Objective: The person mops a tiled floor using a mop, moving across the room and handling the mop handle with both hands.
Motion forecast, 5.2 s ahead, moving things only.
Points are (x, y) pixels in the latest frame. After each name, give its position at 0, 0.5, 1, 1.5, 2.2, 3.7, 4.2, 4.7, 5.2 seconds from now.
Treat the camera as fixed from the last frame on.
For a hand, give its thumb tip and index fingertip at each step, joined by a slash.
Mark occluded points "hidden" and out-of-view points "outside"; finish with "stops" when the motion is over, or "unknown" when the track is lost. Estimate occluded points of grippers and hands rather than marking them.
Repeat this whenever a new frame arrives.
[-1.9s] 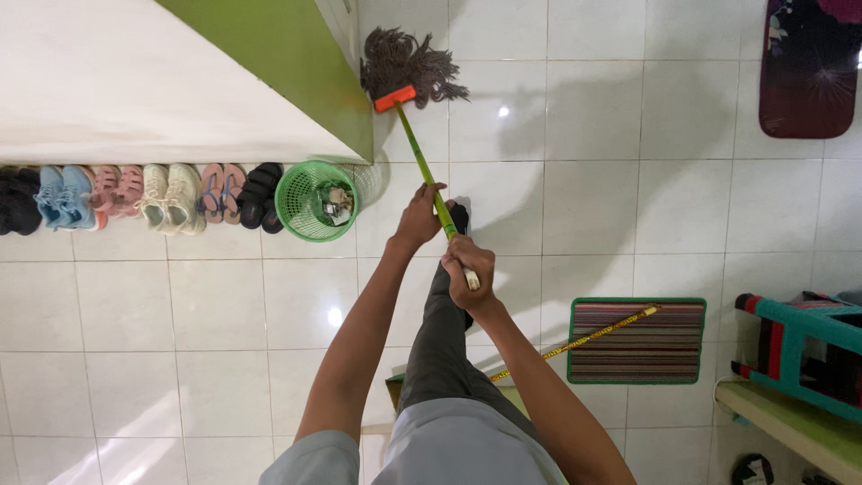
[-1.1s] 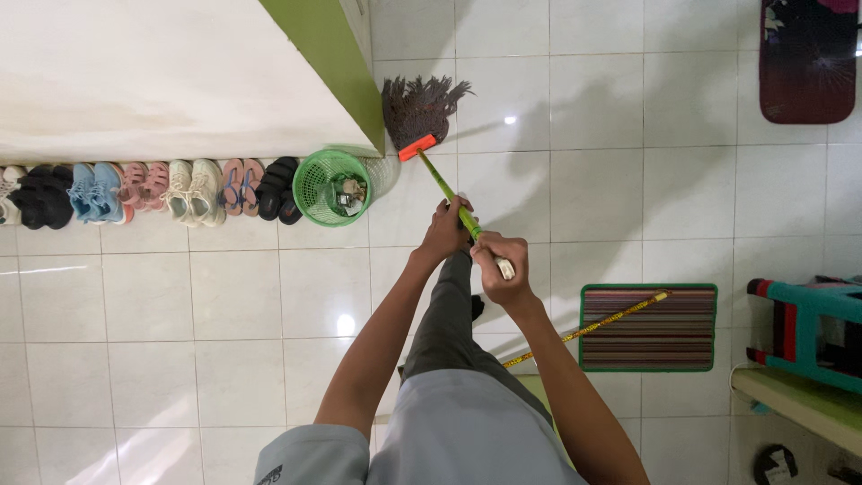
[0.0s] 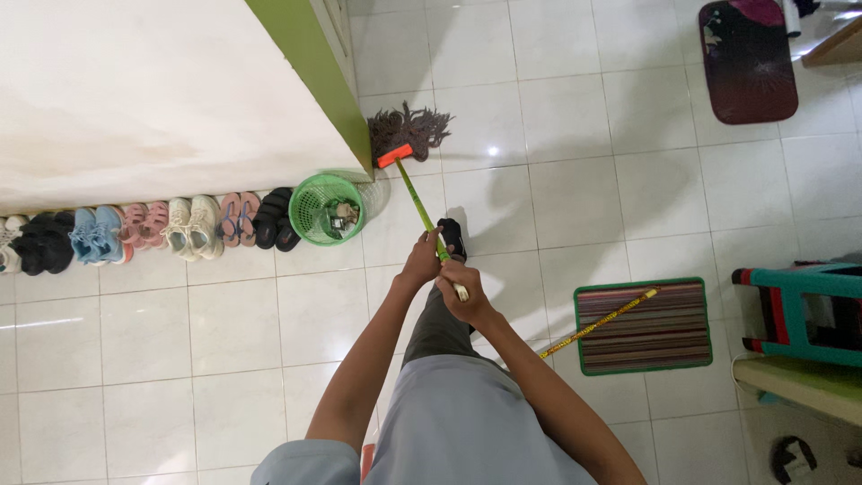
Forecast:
string mop with green handle and orange clamp: (415, 197) (437, 214) (437, 221) (429, 210) (435, 198) (389, 213) (366, 217) (334, 206) (338, 196)
left hand: (452, 249)/(439, 226) (461, 250)/(449, 227) (458, 256)/(455, 233) (447, 249)/(446, 232) (443, 242)/(445, 231) (387, 272)/(394, 264) (357, 275)/(367, 271) (317, 260)/(336, 237) (330, 241)/(344, 225)
right hand: (440, 278)/(446, 286) (441, 264)/(453, 272) (445, 275)/(455, 285) (436, 276)/(443, 288) (434, 273)/(435, 289) (347, 294)/(344, 307) (295, 276)/(287, 289) (257, 244)/(249, 253) (272, 240)/(265, 248)

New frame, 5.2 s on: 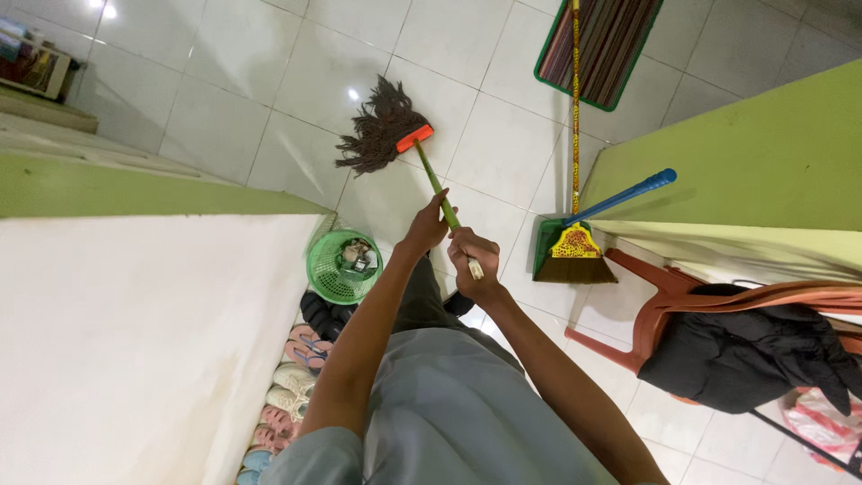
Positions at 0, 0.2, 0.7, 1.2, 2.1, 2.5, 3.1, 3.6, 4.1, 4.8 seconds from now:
string mop with green handle and orange clamp: (430, 172) (418, 153) (397, 97) (401, 73) (463, 58) (465, 58) (472, 41) (486, 61) (478, 110) (475, 91)
left hand: (455, 211)/(445, 191) (443, 197)/(432, 175) (393, 158)/(375, 141) (413, 114)/(415, 103) (512, 142)/(505, 130) (503, 132)/(493, 120) (519, 129)/(521, 120) (518, 152)/(522, 143) (513, 196)/(517, 184) (498, 207)/(505, 195)
right hand: (456, 247)/(459, 257) (440, 233)/(442, 245) (422, 165)/(425, 179) (398, 158)/(404, 154) (457, 153)/(461, 146) (446, 135)/(455, 138) (459, 110)/(468, 116) (468, 126)/(476, 136) (461, 167)/(472, 180) (456, 154)/(464, 164)

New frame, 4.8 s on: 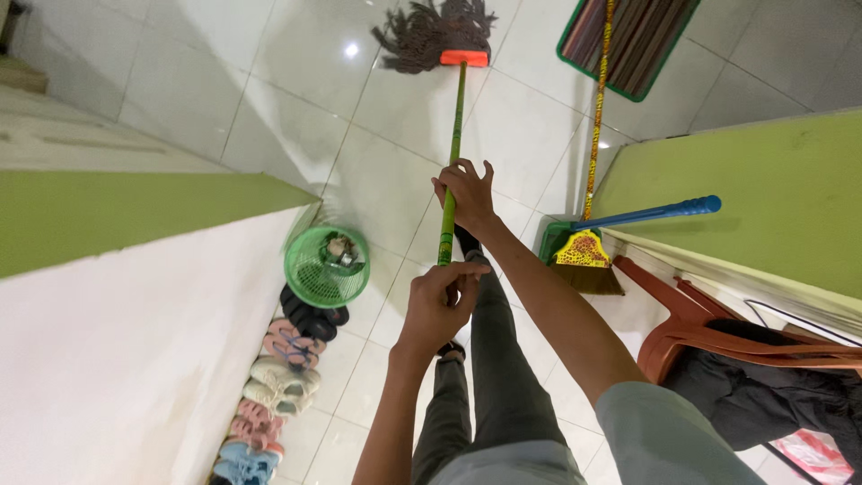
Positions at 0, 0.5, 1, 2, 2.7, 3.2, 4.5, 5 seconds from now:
string mop with green handle and orange clamp: (458, 124) (467, 74) (485, 115) (498, 124) (514, 57) (512, 110) (531, 197) (530, 210)
left hand: (475, 279)/(483, 268) (490, 231)/(501, 224) (488, 260)/(500, 257) (500, 274)/(509, 269) (521, 212)/(531, 207) (514, 281)/(527, 281) (500, 335)/(509, 339) (476, 331)/(486, 337)
right hand: (436, 182)/(445, 193) (448, 133)/(460, 150) (460, 166)/(468, 183) (470, 172)/(475, 184) (485, 122)/(493, 133) (476, 174)/(487, 183) (489, 228)/(495, 239) (480, 229)/(483, 241)

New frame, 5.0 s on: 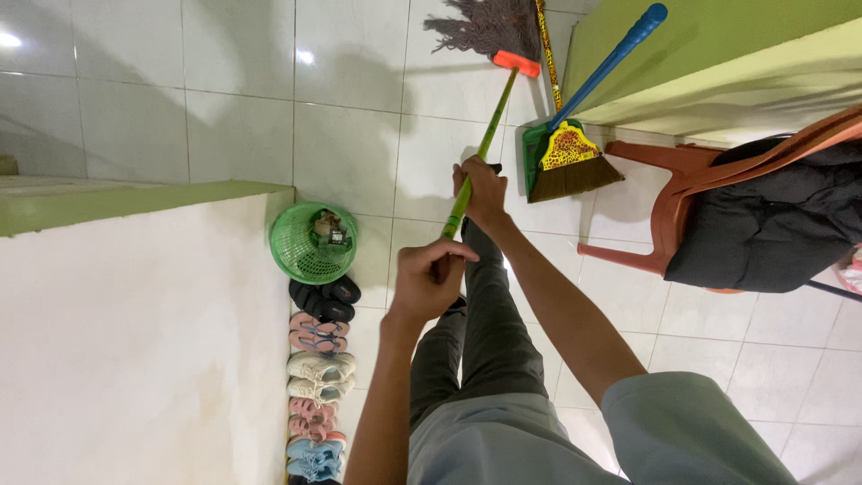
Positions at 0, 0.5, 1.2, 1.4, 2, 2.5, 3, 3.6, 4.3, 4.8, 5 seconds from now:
string mop with green handle and orange clamp: (494, 124) (492, 133) (505, 125) (500, 143) (468, 209) (417, 256) (417, 303) (500, 300) (538, 285) (494, 272) (476, 259)
left hand: (460, 255)/(471, 257) (484, 269)/(492, 270) (496, 251)/(506, 252) (488, 263)/(497, 264) (471, 298)/(481, 298) (439, 364)/(450, 363) (487, 424)/(498, 429) (593, 398)/(604, 403) (544, 308)/(552, 295) (534, 308)/(517, 306) (520, 294)/(507, 295)
right hand: (457, 171)/(463, 183) (459, 176)/(468, 191) (474, 167)/(481, 181) (465, 180)/(472, 194) (437, 233)/(449, 241) (399, 284)/(412, 286) (410, 333)/(424, 331) (486, 345)/(500, 326) (586, 377)/(583, 396) (584, 391)/(578, 408) (568, 373)/(567, 390)

